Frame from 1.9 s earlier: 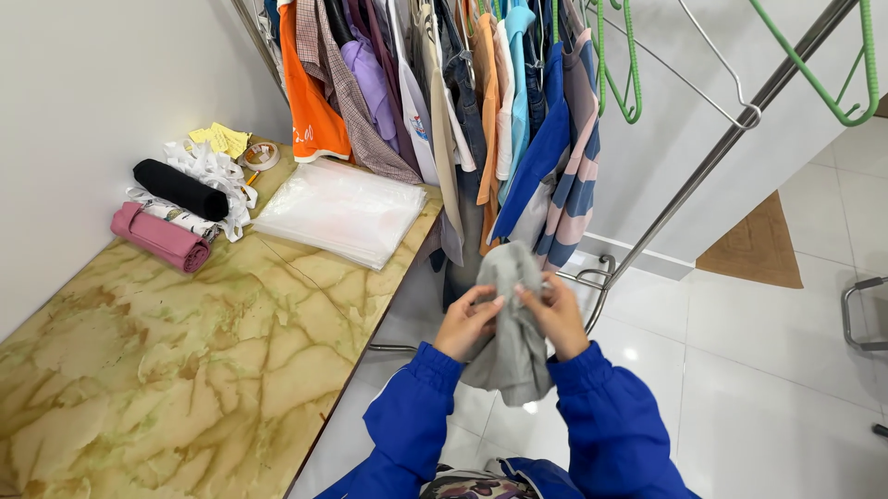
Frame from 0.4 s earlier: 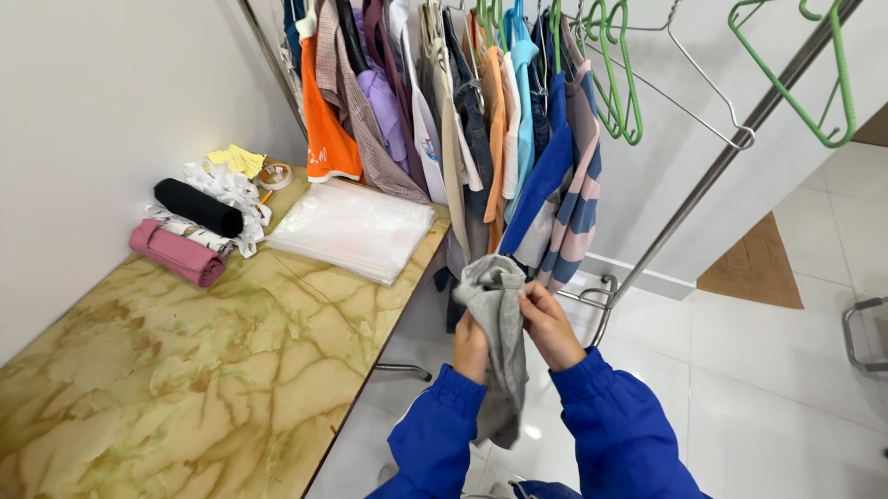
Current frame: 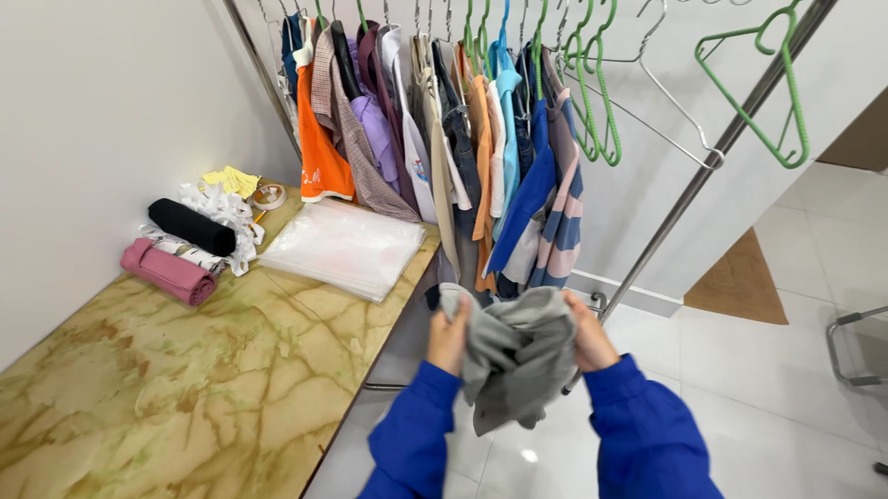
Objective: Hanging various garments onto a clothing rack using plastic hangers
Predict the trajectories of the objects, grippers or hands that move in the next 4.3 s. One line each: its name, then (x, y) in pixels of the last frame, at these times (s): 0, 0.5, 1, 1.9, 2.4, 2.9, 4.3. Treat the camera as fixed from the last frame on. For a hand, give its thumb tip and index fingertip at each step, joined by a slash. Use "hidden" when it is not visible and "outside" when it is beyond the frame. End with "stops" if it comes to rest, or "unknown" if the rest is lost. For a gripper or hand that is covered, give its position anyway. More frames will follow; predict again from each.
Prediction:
gray T-shirt: (513, 353) (519, 351) (517, 310) (481, 242) (475, 279) (446, 358) (489, 348)
green plastic hanger: (584, 94) (584, 94) (584, 94) (592, 66) (625, 144) (561, 230) (516, 284)
left hand: (466, 297)/(470, 300) (427, 270)/(425, 263) (463, 216)/(466, 214) (478, 163)/(483, 168) (462, 187)/(471, 194) (454, 280)/(455, 290) (387, 291)/(394, 289)
right hand: (554, 297)/(552, 300) (599, 318)/(600, 296) (613, 237)/(618, 242) (592, 118)/(594, 124) (638, 216)/(635, 226) (598, 261)/(572, 269) (556, 275)/(573, 284)

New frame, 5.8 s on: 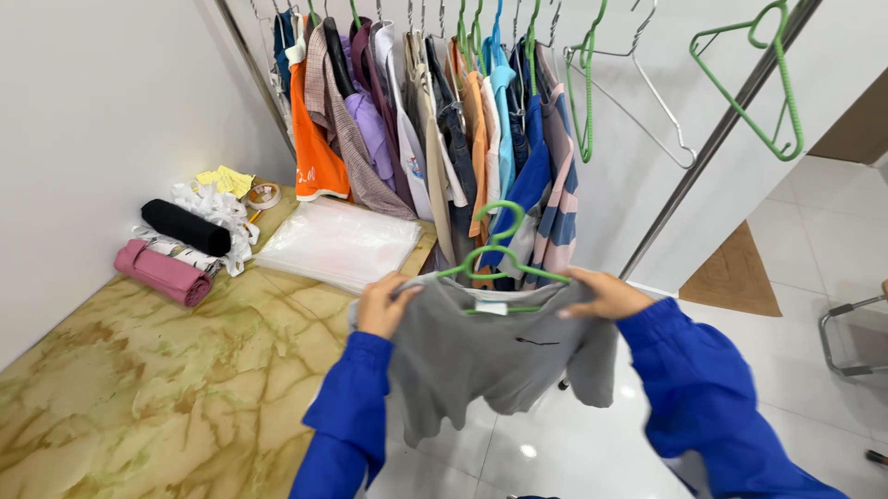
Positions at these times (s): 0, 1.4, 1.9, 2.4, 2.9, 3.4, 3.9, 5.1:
gray T-shirt: (493, 353) (483, 363) (477, 355) (488, 360) (496, 361) (572, 356) (640, 317) (562, 187)
green plastic hanger: (499, 277) (490, 278) (481, 269) (503, 270) (514, 272) (599, 267) (605, 199) (571, 74)
left hand: (422, 286)/(419, 285) (409, 276)/(407, 272) (401, 273)/(399, 269) (427, 280)/(427, 270) (403, 280)/(406, 275) (488, 260)/(487, 246) (553, 214)/(560, 199) (543, 153)/(540, 140)
right hand: (562, 316)/(555, 278) (592, 285)/(586, 283) (595, 286)/(591, 285) (578, 266)/(579, 266) (586, 278)/(577, 274) (666, 286)/(660, 291) (635, 238)/(627, 207) (555, 130)/(589, 99)

